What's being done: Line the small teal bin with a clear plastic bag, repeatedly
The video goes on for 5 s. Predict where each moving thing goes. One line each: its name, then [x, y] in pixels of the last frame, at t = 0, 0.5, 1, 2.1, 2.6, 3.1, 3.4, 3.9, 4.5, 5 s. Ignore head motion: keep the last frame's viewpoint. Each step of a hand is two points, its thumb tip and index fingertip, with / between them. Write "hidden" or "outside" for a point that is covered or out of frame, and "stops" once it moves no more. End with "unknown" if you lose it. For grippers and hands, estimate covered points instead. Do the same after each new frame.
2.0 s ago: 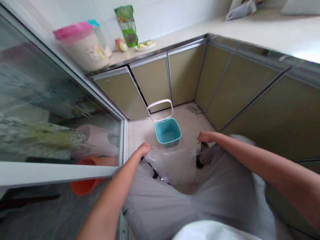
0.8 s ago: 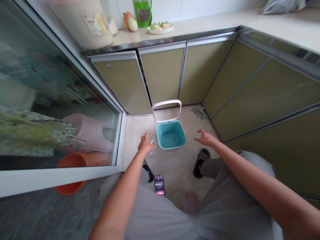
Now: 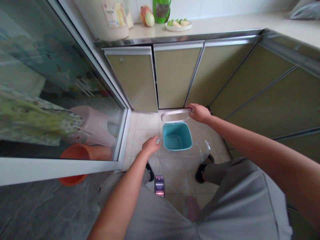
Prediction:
white hinged rim of teal bin: [176, 116] [179, 137] [182, 138] [182, 138] [182, 138] [182, 138] [178, 135] [178, 135] [176, 117] [175, 110]
left hand: [160, 143]/[159, 139] [162, 140]/[163, 137] [175, 159]/[171, 162] unknown
right hand: [190, 114]/[187, 108] [192, 150]/[190, 150] [197, 175]/[204, 179] unknown

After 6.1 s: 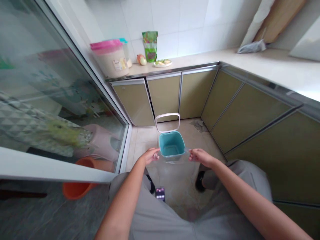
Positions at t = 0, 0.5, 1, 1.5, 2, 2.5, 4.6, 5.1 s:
clear plastic bag: [174, 175] [180, 127] [183, 176] [190, 161] [174, 136] [173, 139] [170, 134] [173, 136]
right hand: [188, 150]/[191, 155] [211, 56]/[210, 61] [208, 213]/[209, 214] [211, 147]/[202, 140] [202, 133]/[196, 119] [196, 142]/[192, 128] unknown

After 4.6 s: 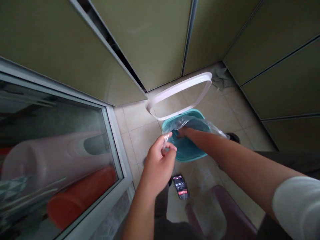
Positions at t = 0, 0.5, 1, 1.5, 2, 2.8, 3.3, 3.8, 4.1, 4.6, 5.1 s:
clear plastic bag: [187, 132] [193, 129] [190, 142] [194, 144] [191, 140] [192, 141] [192, 142] [190, 141] [190, 140] [190, 141] [191, 143]
left hand: [175, 146]/[173, 133] [172, 137]/[172, 131] [164, 142]/[154, 133] [182, 154]/[184, 145] [174, 159]/[174, 157] [175, 159]/[175, 156] [174, 163]/[176, 164] [175, 168]/[177, 170] [173, 165]/[175, 166] [167, 156]/[167, 154] [170, 148]/[165, 142]

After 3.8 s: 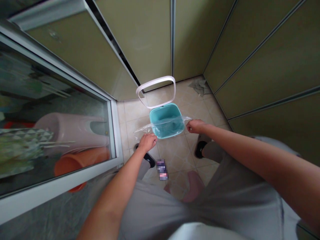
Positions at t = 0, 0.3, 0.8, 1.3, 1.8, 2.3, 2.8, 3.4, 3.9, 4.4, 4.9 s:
white hinged rim of teal bin: [157, 92] [157, 92] [157, 92] [157, 92] [167, 121] [162, 98] [159, 91] stops
left hand: [155, 141]/[156, 143] [154, 139]/[155, 141] [150, 133]/[151, 132] [152, 125]/[149, 121] [165, 140]/[164, 139] [150, 99]/[149, 99] [144, 83]/[145, 81] [143, 103]/[145, 101] [150, 126]/[152, 123] [148, 119]/[150, 120] [148, 115]/[149, 117]
right hand: [191, 131]/[190, 131] [188, 128]/[189, 129] [185, 120]/[183, 120] [181, 113]/[184, 115] [183, 119]/[184, 120] [182, 124]/[184, 122] [183, 126]/[184, 124] [184, 120]/[186, 123] [182, 115]/[179, 114] [180, 109]/[180, 109] [181, 109]/[179, 109]

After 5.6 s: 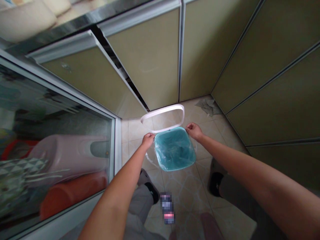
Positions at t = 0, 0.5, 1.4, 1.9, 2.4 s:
white hinged rim of teal bin: [163, 119] [163, 119] [167, 127] [175, 150] [174, 151]
left hand: [154, 136]/[155, 137] [157, 135]/[157, 136] [147, 132]/[149, 133] [161, 157]/[157, 148] [161, 167]/[155, 150]
right hand: [185, 129]/[187, 127] [184, 128]/[186, 127] [188, 124]/[186, 122] [192, 146]/[189, 142] [193, 155]/[189, 144]

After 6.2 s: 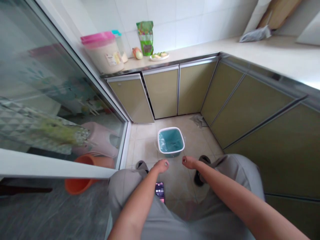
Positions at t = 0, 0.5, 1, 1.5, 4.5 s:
white hinged rim of teal bin: [171, 140] [171, 140] [171, 140] [171, 140] [166, 119]
left hand: [168, 167]/[168, 166] [168, 152]/[168, 151] [126, 121]/[61, 73] [157, 124]/[146, 110] [162, 151]/[162, 149]
right hand: [184, 163]/[183, 164] [182, 153]/[180, 153] [196, 108]/[205, 77] [182, 118]/[188, 103] [175, 119]/[173, 109]

